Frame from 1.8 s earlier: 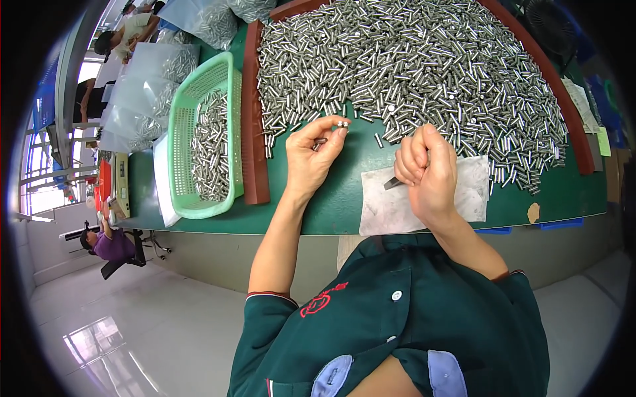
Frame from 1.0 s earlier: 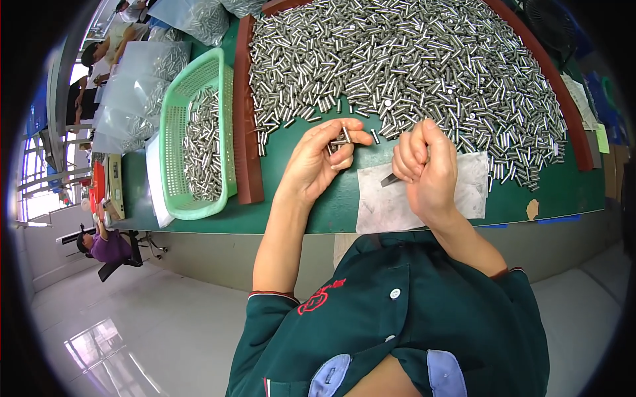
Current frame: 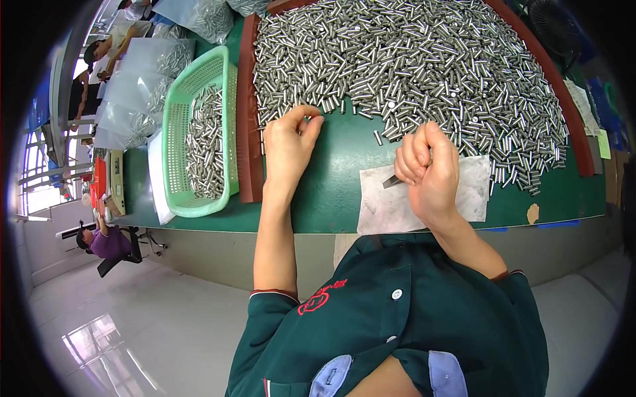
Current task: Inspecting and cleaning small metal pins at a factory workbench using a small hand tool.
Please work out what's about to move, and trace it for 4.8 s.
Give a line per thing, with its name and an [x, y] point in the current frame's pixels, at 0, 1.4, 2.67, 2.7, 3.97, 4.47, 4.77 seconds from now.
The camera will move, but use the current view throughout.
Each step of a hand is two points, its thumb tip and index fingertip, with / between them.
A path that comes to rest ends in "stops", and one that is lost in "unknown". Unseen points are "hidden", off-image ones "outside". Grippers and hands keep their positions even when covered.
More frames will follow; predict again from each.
small steel pin: hidden hidden [327, 125] [326, 124] [373, 179] stops
left hand: [313, 120]/[311, 117] [312, 119]/[314, 119] [317, 118]/[326, 115] [317, 117]/[327, 115] [371, 185]/[366, 179] [371, 186]/[364, 186] [370, 185]/[363, 187]

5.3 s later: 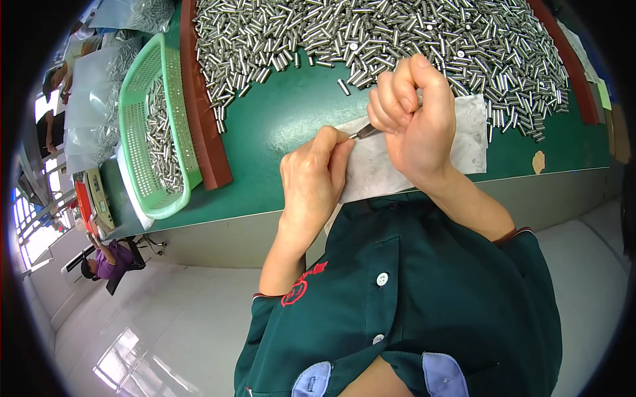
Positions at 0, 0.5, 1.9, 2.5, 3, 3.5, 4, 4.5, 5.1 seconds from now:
small steel pin: hidden hidden [304, 62] [299, 79] [300, 76] [302, 77] [355, 136] stops
left hand: [345, 143]/[337, 147] [346, 141]/[339, 149] [298, 70]/[289, 72] [288, 80]/[298, 71] [297, 86]/[293, 76] [295, 82]/[297, 76] [344, 141]/[336, 140] [347, 144]/[339, 150] [347, 145]/[338, 150]
right hand: [415, 59]/[411, 106] [389, 80]/[386, 129] [394, 70]/[393, 117] [393, 70]/[394, 118] [394, 68]/[398, 114] [397, 67]/[399, 115] [405, 59]/[401, 108] unknown

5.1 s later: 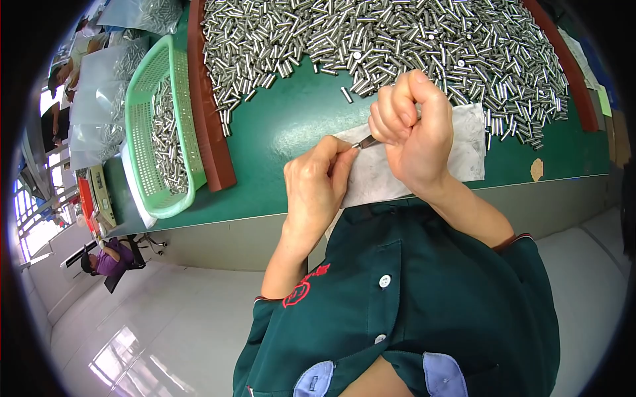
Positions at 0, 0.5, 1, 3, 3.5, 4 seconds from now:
left hand: [348, 151]/[340, 156] [350, 151]/[342, 157] [348, 150]/[340, 153] [302, 91]/[313, 89] [292, 89]/[308, 83] [149, 127]/[140, 122]
right hand: [412, 74]/[411, 120] [409, 79]/[407, 126] [387, 93]/[385, 138] unknown

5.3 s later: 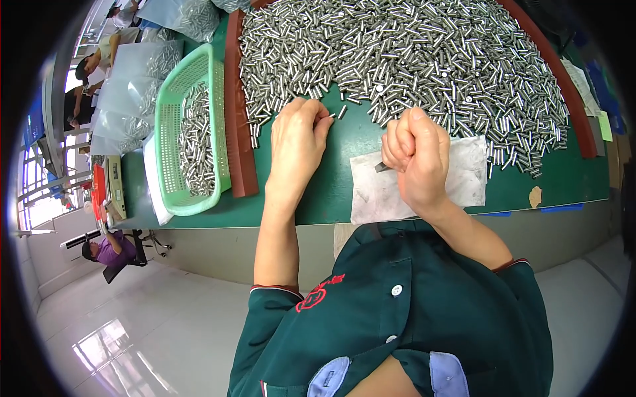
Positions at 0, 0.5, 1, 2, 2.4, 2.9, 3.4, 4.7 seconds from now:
pair of steel pins: [341, 112] [344, 116] [337, 111] [325, 112] [312, 120] hidden hidden hidden
left hand: [324, 122]/[318, 117] [331, 121]/[341, 111] [330, 116]/[333, 108] [314, 109]/[335, 107] [293, 114]/[310, 109] [332, 135]/[329, 130] [330, 158]/[326, 159] outside

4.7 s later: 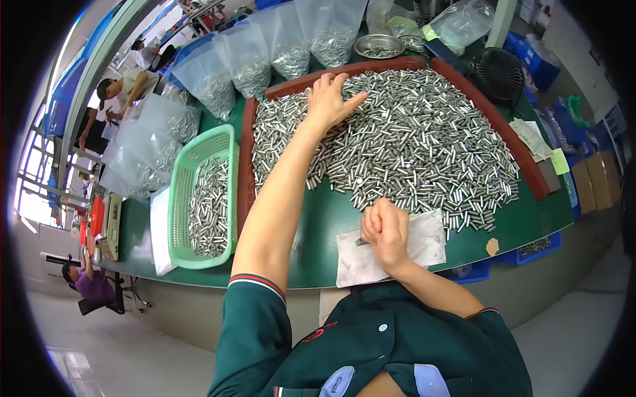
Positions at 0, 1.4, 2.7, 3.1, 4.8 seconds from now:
left hand: [361, 101]/[342, 78] [333, 231]/[318, 198] [303, 237]/[306, 231] [301, 234]/[308, 227] [286, 236]/[287, 233]

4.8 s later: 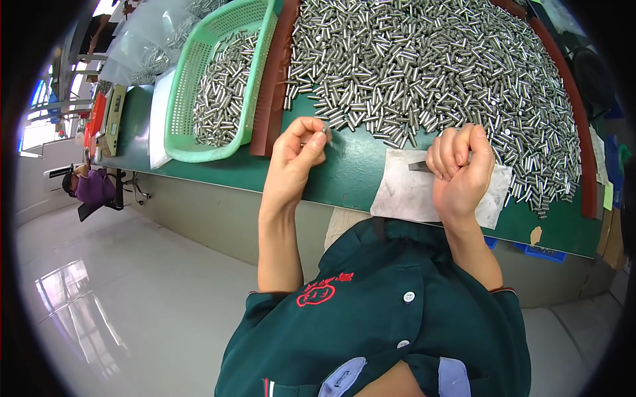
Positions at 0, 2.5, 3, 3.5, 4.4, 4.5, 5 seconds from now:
small steel pin: hidden hidden [341, 125] [338, 123] [402, 169] stops
left hand: [321, 134]/[323, 131] [334, 133]/[338, 123] [341, 133]/[333, 127] [334, 129]/[332, 124] [396, 171]/[391, 167] stops

